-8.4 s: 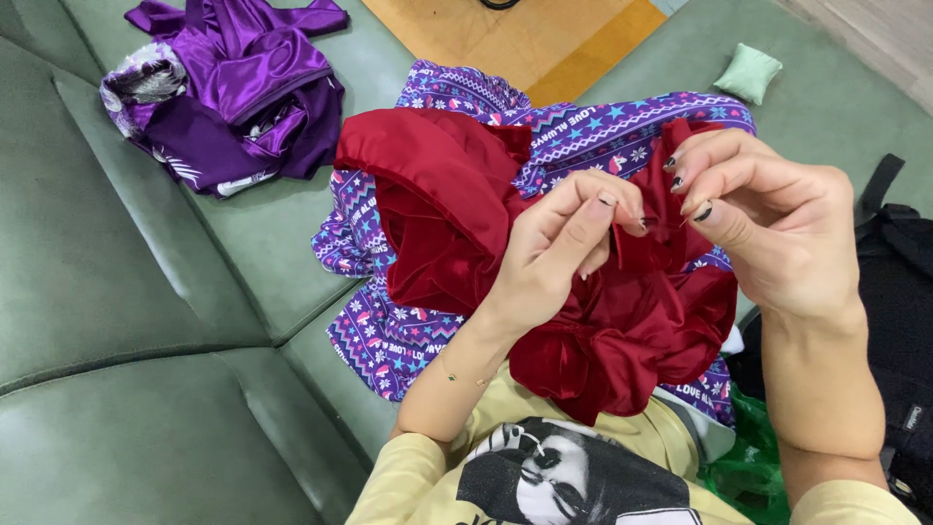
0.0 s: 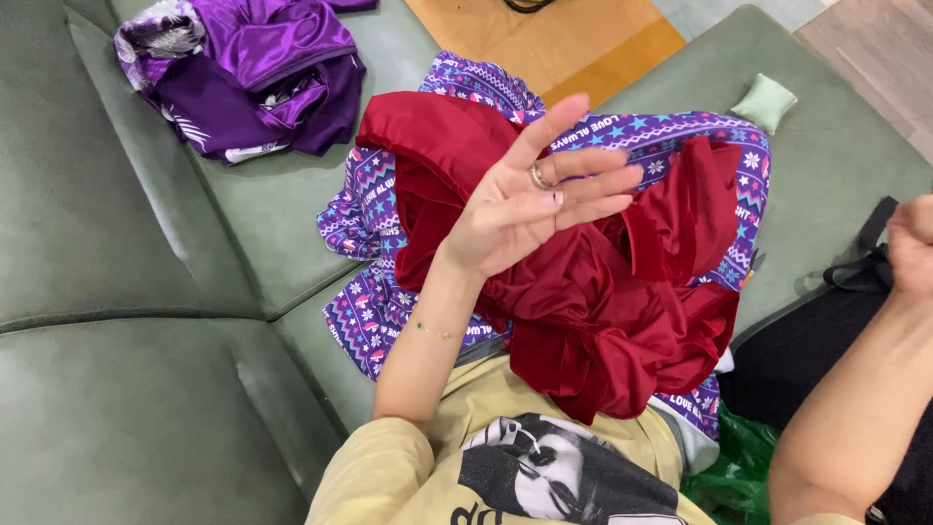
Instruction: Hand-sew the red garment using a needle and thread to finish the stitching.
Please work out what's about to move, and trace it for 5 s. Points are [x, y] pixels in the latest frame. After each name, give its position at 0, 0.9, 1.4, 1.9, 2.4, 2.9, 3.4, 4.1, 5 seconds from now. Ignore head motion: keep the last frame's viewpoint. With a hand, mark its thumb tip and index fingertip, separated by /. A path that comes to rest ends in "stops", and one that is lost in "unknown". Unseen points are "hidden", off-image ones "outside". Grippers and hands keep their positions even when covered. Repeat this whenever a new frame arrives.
sewing needle with red thread: hidden [616, 233] [608, 238] [621, 244] [617, 246] [625, 238] [618, 234] [629, 249] [593, 244]
left hand: [561, 200]/[578, 106] [551, 244]/[639, 175] [581, 237]/[559, 159] [609, 272]/[572, 166] [594, 264]/[550, 160] [572, 247]/[574, 201] [427, 215]/[426, 237] [593, 293]/[596, 294] [587, 241]/[595, 244]
right hand: outside [600, 239]/[612, 235] [626, 255]/[609, 243] [637, 264]/[619, 246] [647, 259]/[629, 241] [650, 269]/[629, 249] [651, 260]/[620, 257] [666, 247]/[641, 249] [771, 197]/[771, 186]

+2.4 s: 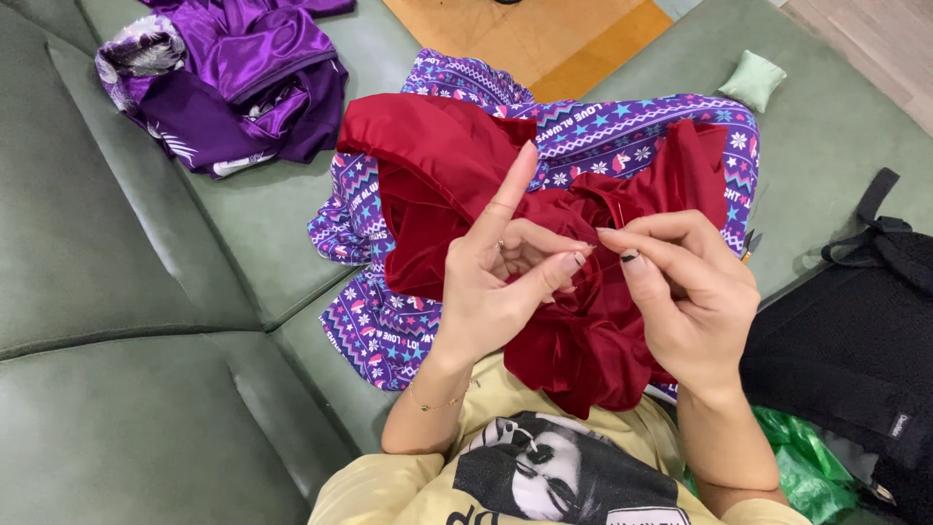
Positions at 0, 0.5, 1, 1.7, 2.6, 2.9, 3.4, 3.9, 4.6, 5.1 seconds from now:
sewing needle with red thread: [601, 236] [610, 228] [604, 224] [613, 239] [584, 234] [584, 237] [580, 235] [570, 229] [584, 266] [584, 268]
left hand: [578, 257]/[528, 153] [555, 240]/[554, 193] [407, 216]/[406, 239] [577, 286]/[581, 287] [572, 232]/[581, 235] [571, 236]/[577, 240] [571, 235]/[580, 238] [564, 239]/[576, 242] [576, 263]/[588, 264] [560, 260]/[571, 270]
right hand: [631, 248]/[612, 231] [637, 257]/[615, 238] [638, 249]/[607, 246] [651, 234]/[627, 237] [765, 174]/[764, 163] [755, 172]/[751, 164] [749, 166]/[748, 156] [740, 167]/[755, 145] [588, 268]/[600, 253] [628, 277]/[619, 289]

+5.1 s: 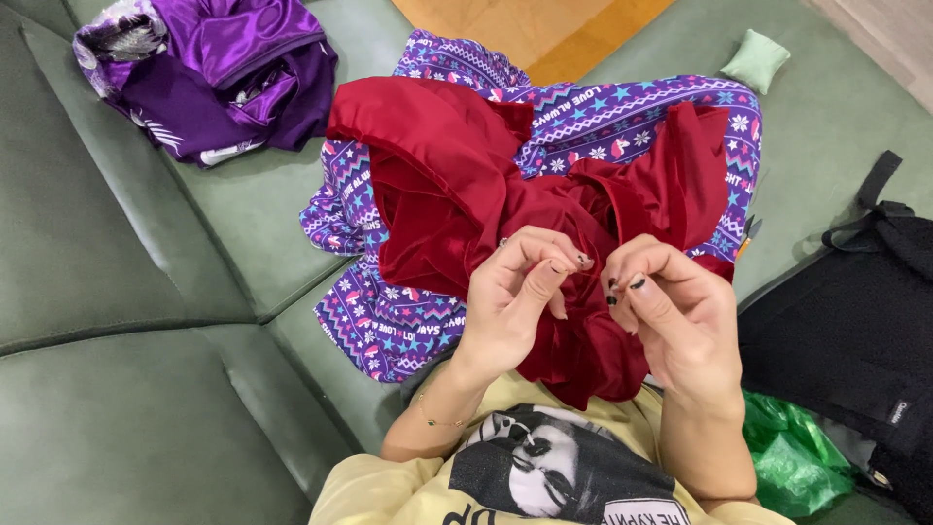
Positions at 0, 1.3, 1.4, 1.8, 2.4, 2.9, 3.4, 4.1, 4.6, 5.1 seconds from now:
sewing needle with red thread: [583, 267] [561, 296] [561, 297] [573, 334] [561, 300] [536, 307] [528, 315] [524, 314] [541, 323] [554, 321]
left hand: [559, 260]/[570, 269] [549, 267]/[556, 276] [549, 272]/[558, 279] [571, 333]/[573, 272] [549, 350]/[550, 280] [528, 349]/[526, 288] [512, 343]/[512, 288] [513, 347]/[515, 295] [534, 325]/[540, 310] [543, 298]/[550, 300]
right hand: [629, 276]/[620, 289] [567, 393]/[568, 407] [566, 392]/[565, 405] [577, 359]/[565, 356] [589, 291]/[571, 293] [557, 317]/[566, 302] [549, 326]/[556, 290] [540, 321]/[551, 278] [547, 333]/[553, 278] [563, 344]/[567, 291]

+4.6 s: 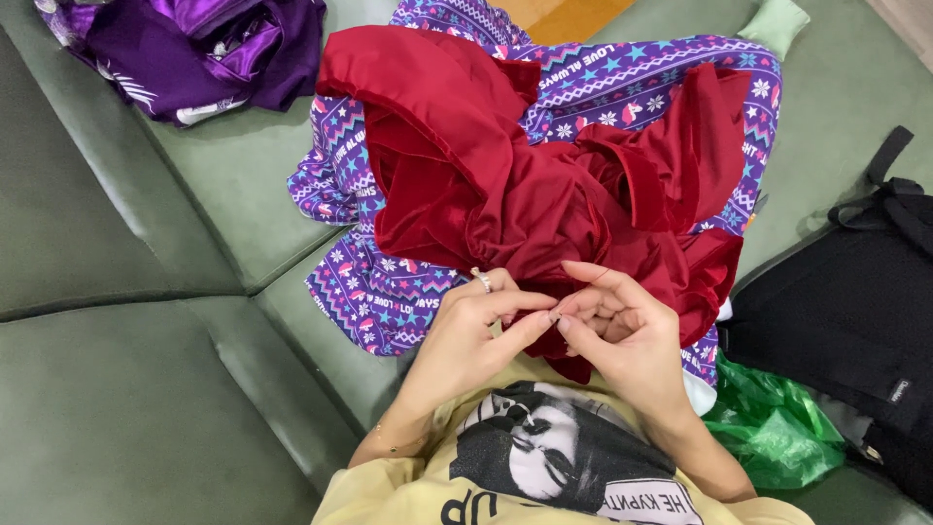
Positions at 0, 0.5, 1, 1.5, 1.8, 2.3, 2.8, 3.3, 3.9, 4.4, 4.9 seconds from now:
sewing needle with red thread: [555, 314] [568, 310] [566, 298] [566, 291] [565, 288] [546, 281] [518, 282] [516, 287] [536, 259] [557, 246] [616, 228]
left hand: [550, 317]/[557, 301] [558, 287]/[565, 289] [528, 269]/[542, 279] [527, 272]/[543, 282] [525, 271]/[542, 285] [515, 282]/[537, 268] [502, 279]/[510, 289] [504, 280]/[516, 289] [469, 258]/[486, 241] [458, 250]/[476, 236] [462, 251]/[478, 245]
right hand: [560, 323]/[568, 266] [575, 333]/[580, 279] [621, 343]/[623, 349] [679, 354]/[684, 348] [743, 347]/[745, 344] [755, 309]/[761, 305] [842, 293]/[854, 272] [540, 294]/[527, 287] [609, 255]/[607, 252] [672, 228]/[667, 223] [818, 198]/[803, 204]

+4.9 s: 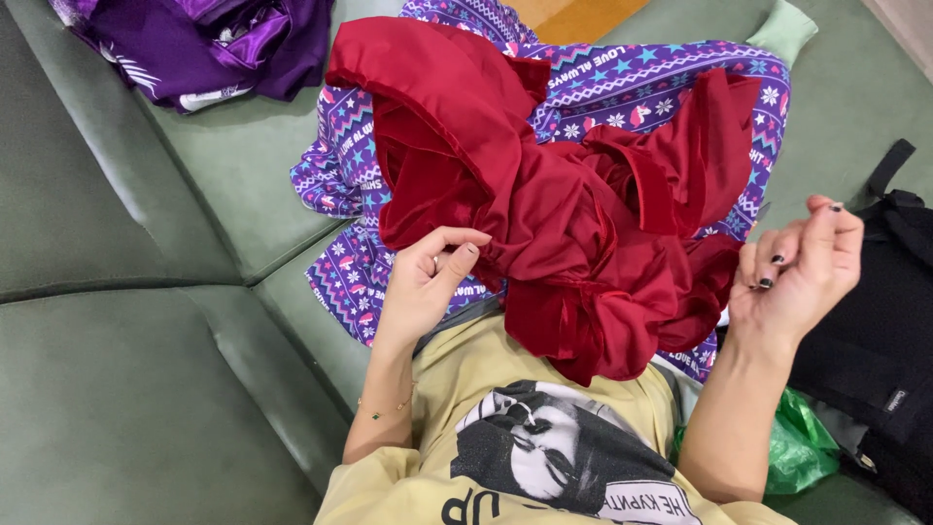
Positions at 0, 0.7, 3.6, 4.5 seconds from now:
red satin garment: [550, 195] [550, 195] [550, 195] [549, 216]
sewing needle with red thread: [627, 230] [651, 195] hidden hidden
left hand: [474, 249]/[489, 242] [492, 269]/[496, 269] [496, 153]/[525, 116] [563, 288]/[585, 270]
right hand: [827, 208]/[813, 213] [824, 118]/[831, 110] [884, 267]/[880, 263] [664, 318]/[654, 325]

